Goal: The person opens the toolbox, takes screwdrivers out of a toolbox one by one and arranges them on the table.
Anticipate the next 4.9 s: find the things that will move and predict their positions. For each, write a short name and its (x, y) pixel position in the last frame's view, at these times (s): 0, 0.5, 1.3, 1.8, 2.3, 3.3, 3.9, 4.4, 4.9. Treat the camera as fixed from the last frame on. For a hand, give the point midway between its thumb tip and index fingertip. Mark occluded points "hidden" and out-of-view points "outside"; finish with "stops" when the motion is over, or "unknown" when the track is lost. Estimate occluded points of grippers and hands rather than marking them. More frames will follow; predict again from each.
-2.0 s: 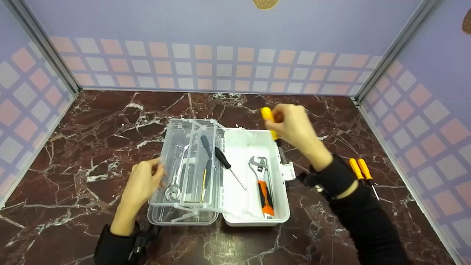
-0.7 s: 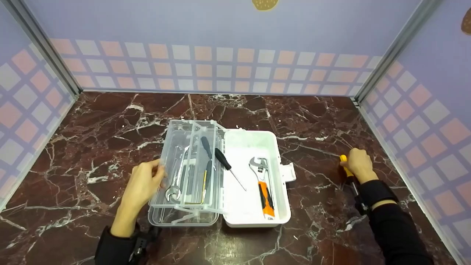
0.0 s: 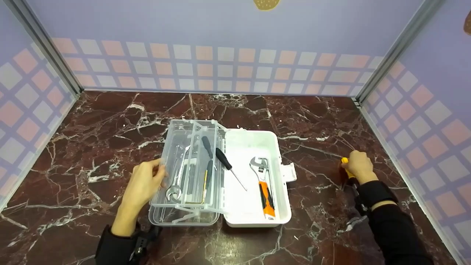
black-handled screwdriver: (230, 168) (230, 168) (230, 168) (230, 168) (230, 168) (231, 157) (257, 135) (312, 143) (333, 160)
right hand: (343, 161) (338, 149) (251, 138) (225, 151) (225, 163) (229, 156) (253, 134) (308, 141) (329, 158)

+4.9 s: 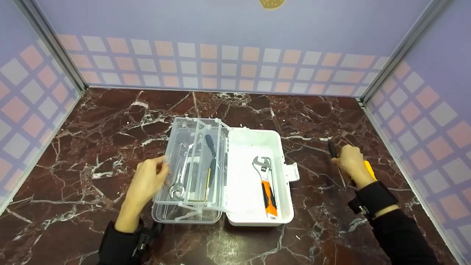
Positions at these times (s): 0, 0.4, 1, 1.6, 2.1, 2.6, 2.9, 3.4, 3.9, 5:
black-handled screwdriver: (336, 160) (342, 168) (343, 173) stops
right hand: (333, 159) (338, 164) (339, 167) (329, 162) (298, 185) (284, 192) (280, 195) stops

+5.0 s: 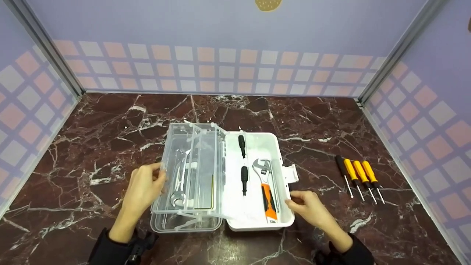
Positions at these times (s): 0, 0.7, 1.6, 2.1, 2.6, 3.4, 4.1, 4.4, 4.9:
black-handled screwdriver: (244, 188) (244, 188) (241, 188) (239, 188) (236, 176) (300, 144) (336, 167) (337, 173) (336, 173)
right hand: (282, 200) (270, 174) (238, 176) (235, 177) (233, 169) (291, 134) (330, 158) (331, 163) (331, 163)

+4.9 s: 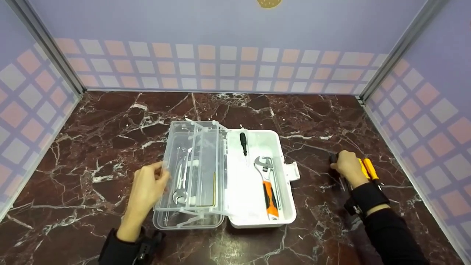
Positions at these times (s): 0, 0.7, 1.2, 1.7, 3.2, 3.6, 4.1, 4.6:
black-handled screwdriver: (245, 150) (245, 150) (245, 150) (245, 150) (241, 146) (244, 142) (294, 144) (327, 163)
right hand: (333, 161) (328, 151) (285, 132) (245, 137) (239, 142) (240, 135) (289, 137) (323, 155)

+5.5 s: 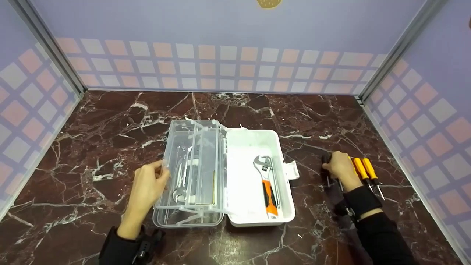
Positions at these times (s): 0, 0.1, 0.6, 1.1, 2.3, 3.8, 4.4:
white toolbox with clear lid: (226, 175) (226, 175) (226, 175) (226, 175) (226, 175) (230, 169) (242, 164)
left hand: (164, 162) (164, 162) (164, 162) (164, 162) (154, 193) (171, 178) (219, 171)
right hand: (324, 163) (324, 162) (310, 168) (285, 186) (280, 188) stops

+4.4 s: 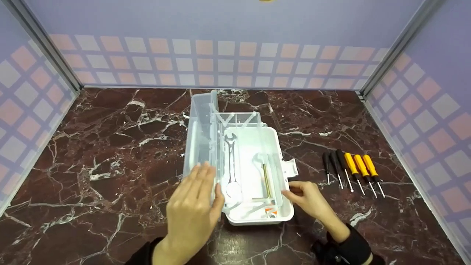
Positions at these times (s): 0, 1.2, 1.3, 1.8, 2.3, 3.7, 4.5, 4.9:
white toolbox with clear lid: (239, 163) (248, 164) (248, 164) (249, 165) (253, 166) (258, 172) stops
left hand: (215, 172) (266, 177) (268, 178) (255, 179) (221, 164) (238, 168) stops
right hand: (279, 186) (260, 140) (258, 140) (266, 143) (276, 151) (289, 160) stops

